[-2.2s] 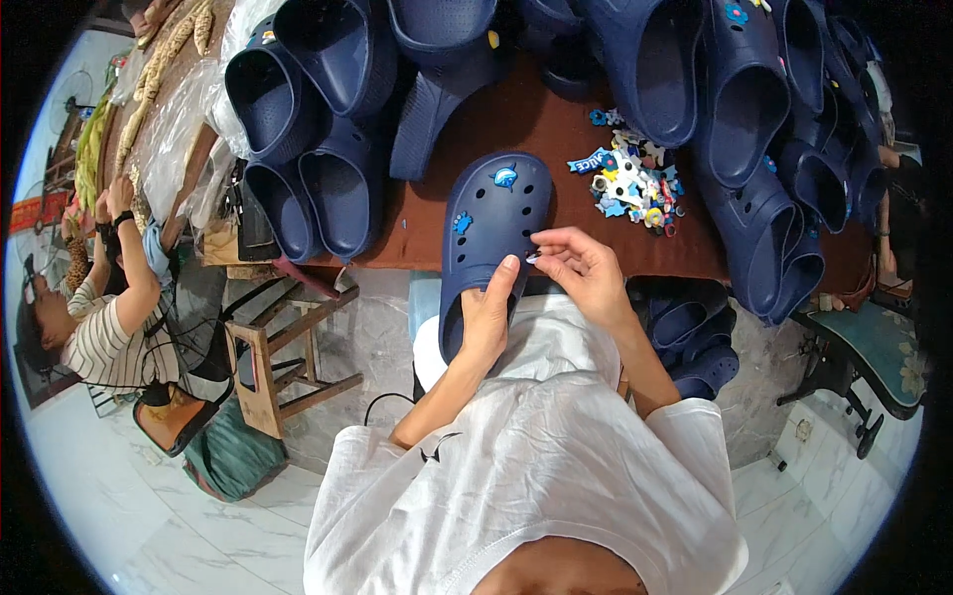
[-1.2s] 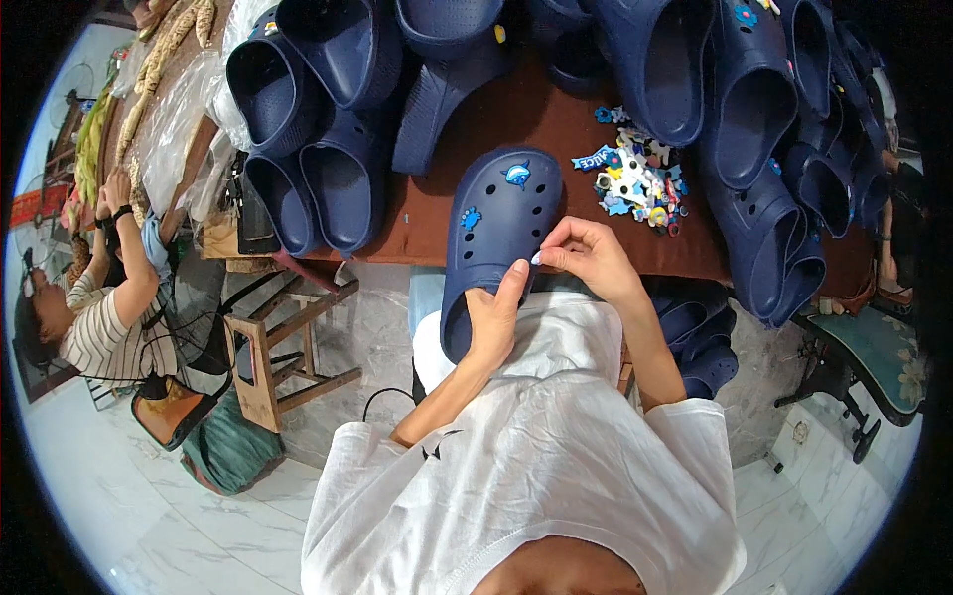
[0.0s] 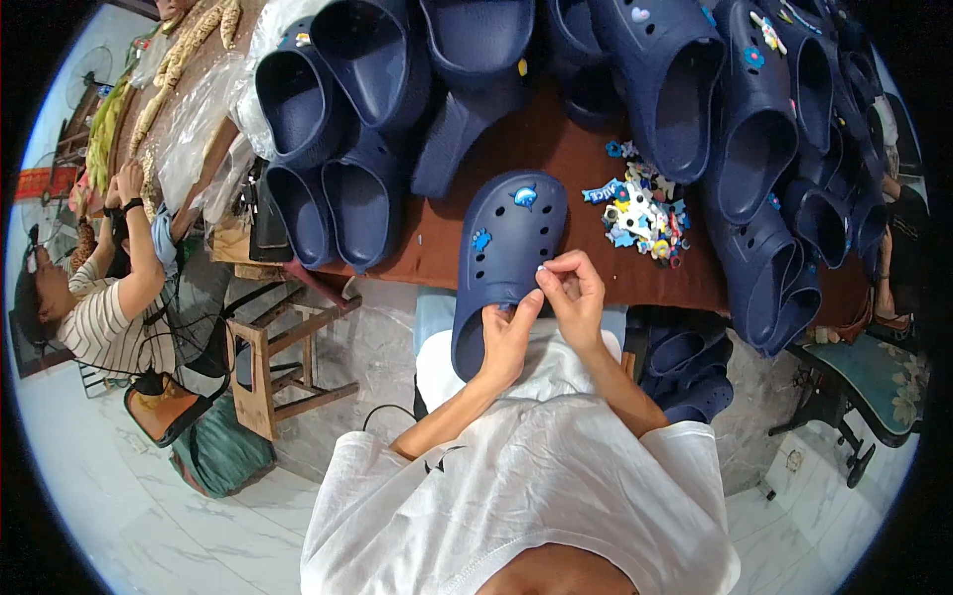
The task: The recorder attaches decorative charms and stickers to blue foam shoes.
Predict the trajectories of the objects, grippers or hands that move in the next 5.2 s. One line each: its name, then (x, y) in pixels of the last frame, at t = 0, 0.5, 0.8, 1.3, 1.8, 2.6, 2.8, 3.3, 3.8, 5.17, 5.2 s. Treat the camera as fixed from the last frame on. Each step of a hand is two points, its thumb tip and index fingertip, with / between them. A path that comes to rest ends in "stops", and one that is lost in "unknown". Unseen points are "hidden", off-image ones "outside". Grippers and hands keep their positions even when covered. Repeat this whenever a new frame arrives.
navy foam clog with blue charms: (506, 260) (524, 251) (553, 190) outside outside outside stops
white heart charm: (542, 269) (549, 257) (589, 209) hidden hidden hidden hidden hidden hidden hidden hidden
navy foam clog: hidden hidden hidden hidden hidden (716, 421) (716, 421) (691, 398) (678, 386) (542, 261) (541, 259)
left hand: (534, 293)/(537, 282) (526, 278)/(539, 273) (561, 245)/(570, 261) (525, 309)/(533, 287) (491, 300)/(495, 285) (515, 279)/(528, 266) (511, 280)/(523, 264) (514, 283)/(526, 270) (522, 281)/(533, 267) (522, 278)/(498, 237) (522, 277)/(498, 237)
right hand: (539, 280)/(545, 272) (548, 311)/(564, 275) (543, 323)/(576, 270) (637, 35)/(644, 14) outside (626, 339)/(625, 332) (661, 363)/(669, 361) (685, 392)/(678, 398) (678, 395)/(675, 394) (523, 317)/(525, 300) (532, 317)/(538, 299)

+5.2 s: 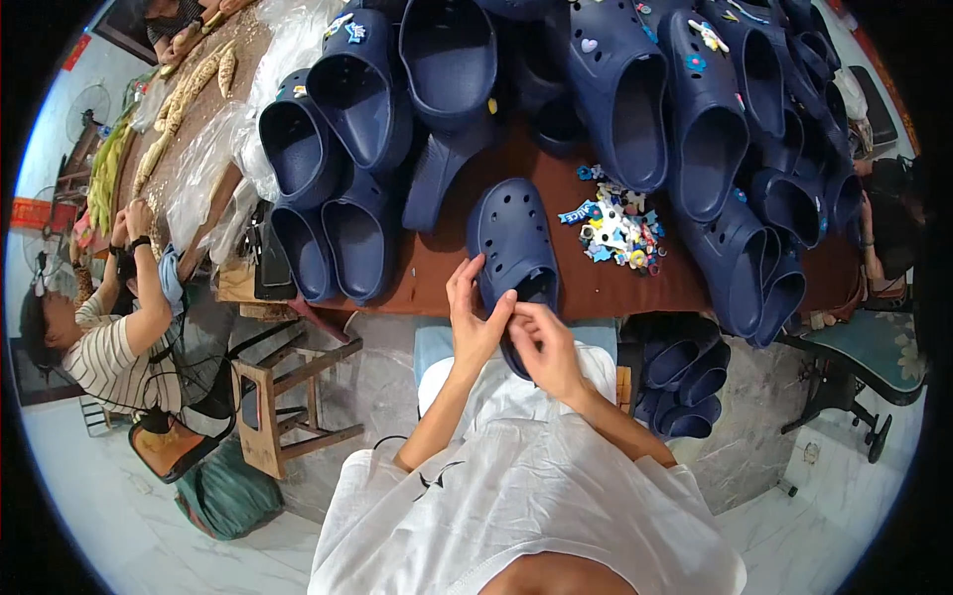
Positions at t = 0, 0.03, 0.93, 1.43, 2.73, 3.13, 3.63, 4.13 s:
small red charm: hidden hidden hidden (654, 271) (546, 286) (545, 286) (541, 285) (534, 269)
left hand: (507, 295)/(481, 259) (507, 294)/(481, 259) (529, 297)/(519, 275) (535, 273)/(525, 278) (536, 305)/(532, 298) (534, 304)/(532, 297) (534, 305)/(534, 296) (499, 283)/(508, 301)
right hand: (511, 331)/(511, 314) (520, 330)/(523, 312) (606, 289)/(609, 282) (652, 276)/(658, 265) (555, 282)/(553, 279) (552, 284)/(553, 283) (549, 282)/(551, 283) (559, 279)/(559, 275)

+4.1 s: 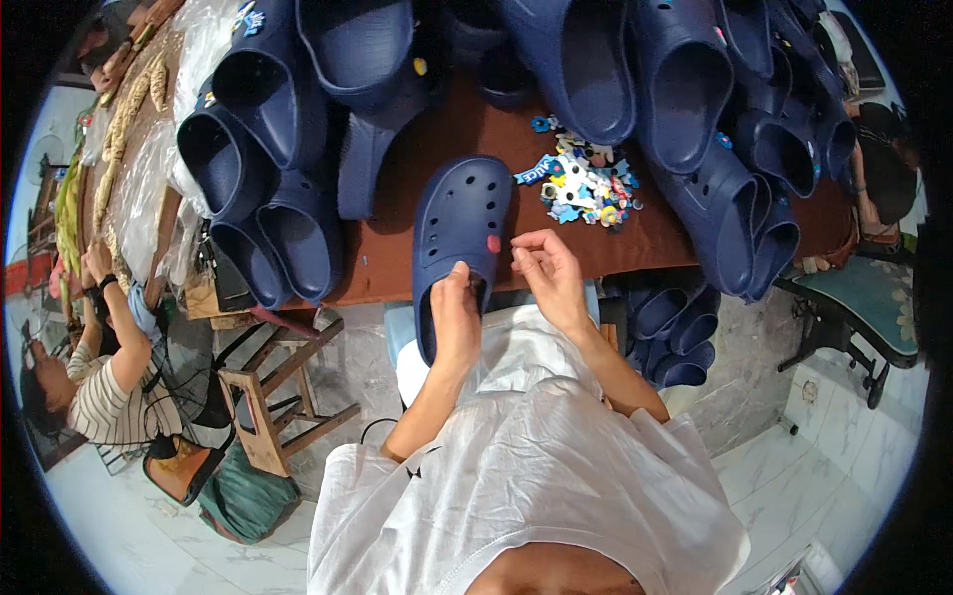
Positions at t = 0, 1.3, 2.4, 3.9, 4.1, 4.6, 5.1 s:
navy foam clog: (459, 247) (466, 247) (468, 253) (469, 263) (466, 266) (474, 262) (467, 257)
small red charm: (493, 242) (508, 257) (517, 270) hidden hidden (522, 289) (514, 286)
round yellow charm: hidden (535, 213) (529, 216) (538, 238) (538, 239) (529, 236) (534, 228)
left hand: (455, 263)/(468, 281) (465, 261)/(471, 229) (478, 281)/(489, 249) (489, 308)/(478, 272) (489, 308)/(480, 276) (477, 301)/(488, 266) (471, 301)/(480, 259)
right hand: (524, 248)/(523, 244) (544, 217)/(549, 208) (538, 214)/(536, 206) (547, 234)/(548, 230) (544, 234)/(547, 230) (530, 234)/(543, 195) (538, 236)/(542, 214)

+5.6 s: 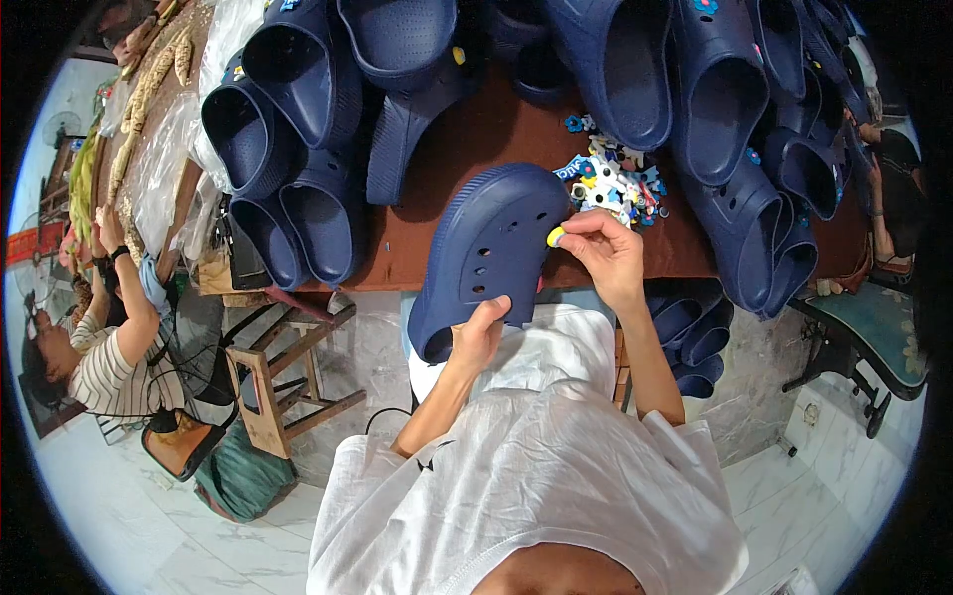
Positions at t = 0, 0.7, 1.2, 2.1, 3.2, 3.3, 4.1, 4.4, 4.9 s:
navy foam clog: (488, 253) (485, 260) (482, 262) (490, 265) (488, 266) (481, 265) (470, 260) (477, 262) (483, 268)
small red charm: (541, 284) hidden hidden (538, 293) (539, 288) (521, 286) (522, 282) hidden hidden
round yellow charm: (555, 237) (559, 245) (556, 244) (547, 237) (540, 228) (519, 225) (539, 227) (551, 222) hidden
pink planet charm: hidden hidden hidden hidden hidden (552, 221) (576, 219) (543, 243) (512, 265)
left hand: (504, 303)/(504, 260) (502, 310)/(500, 267) (499, 309)/(499, 265) (495, 305)/(498, 272) (495, 303)/(500, 269) (477, 297)/(481, 262) (491, 289)/(477, 259) (509, 285)/(493, 253) (527, 290)/(516, 263)
right hand: (564, 239)/(566, 227) (565, 247)/(569, 239) (561, 243)/(570, 189) (553, 245)/(564, 209) (543, 232)/(553, 220) (569, 223)/(569, 213) (577, 225)/(577, 215) (553, 244)/(546, 233) (528, 263)/(523, 256)

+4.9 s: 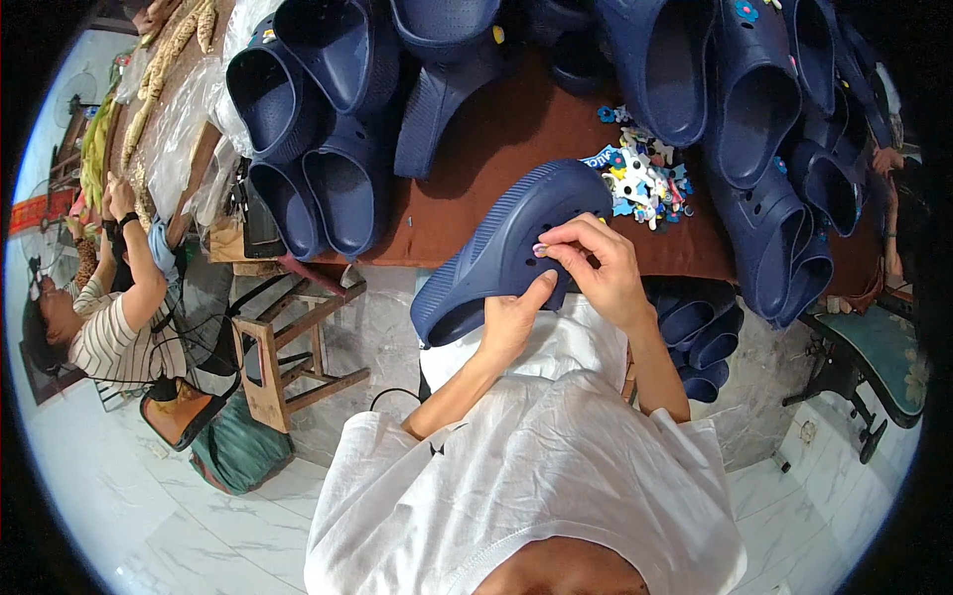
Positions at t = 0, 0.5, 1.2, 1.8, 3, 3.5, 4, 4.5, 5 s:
navy foam clog: (508, 250) (510, 251) (527, 248) (537, 237) (540, 222) (545, 170) (624, 93) outside outside
small red charm: hidden hidden hidden (574, 276) (571, 259) (583, 210) (687, 131) outside hidden
round yellow charm: hidden hidden hidden (600, 223) (588, 198) (580, 132) (672, 36) hidden hidden
pink planet charm: (539, 248) (543, 253) (539, 243) (519, 234) (510, 221) (503, 184) (579, 105) outside hidden
left hand: (551, 275)/(541, 248) (548, 271)/(541, 248) (540, 259)/(536, 238) (517, 235)/(531, 230) (515, 225)/(529, 214) (499, 197)/(524, 181) (593, 249)/(629, 215) (516, 270)/(521, 249) (524, 284)/(531, 267)
right hand: (555, 248)/(551, 240) (556, 252)/(558, 246) (579, 244)/(577, 235) (603, 241)/(623, 214) (586, 214)/(621, 173) (532, 314)/(558, 261) (612, 257)/(625, 217) (566, 49)/(548, 40) outside

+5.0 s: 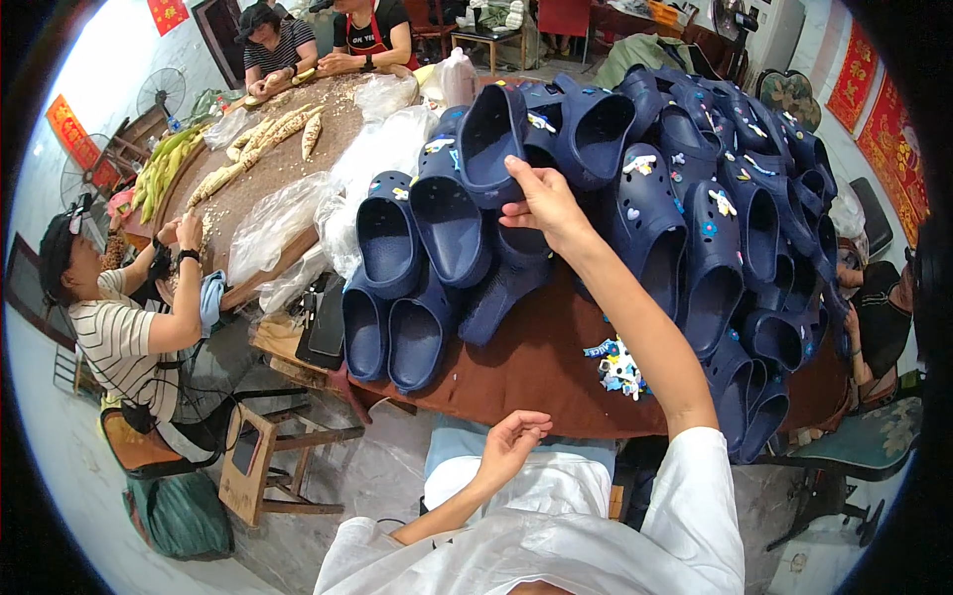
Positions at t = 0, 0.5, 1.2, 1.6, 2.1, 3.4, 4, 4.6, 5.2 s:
navy foam clog: hidden hidden (671, 480) (671, 480) (671, 480) (659, 481) (559, 392) (534, 370) (537, 369)
left hand: (540, 430)/(546, 418) (545, 436)/(551, 426) (524, 406)/(530, 396) (523, 411)/(530, 401) (529, 409)/(535, 399) (548, 420)/(555, 409) (496, 404)/(493, 387) (538, 397)/(539, 380) (537, 358)/(541, 345)
right hand: (508, 155)/(513, 176) (508, 161)/(509, 181) (629, 413)/(632, 402) (683, 429)/(690, 425) (655, 489)/(673, 495) (663, 489)/(660, 479) (588, 425)/(593, 421) (621, 381)/(626, 373) (617, 378)/(630, 368)

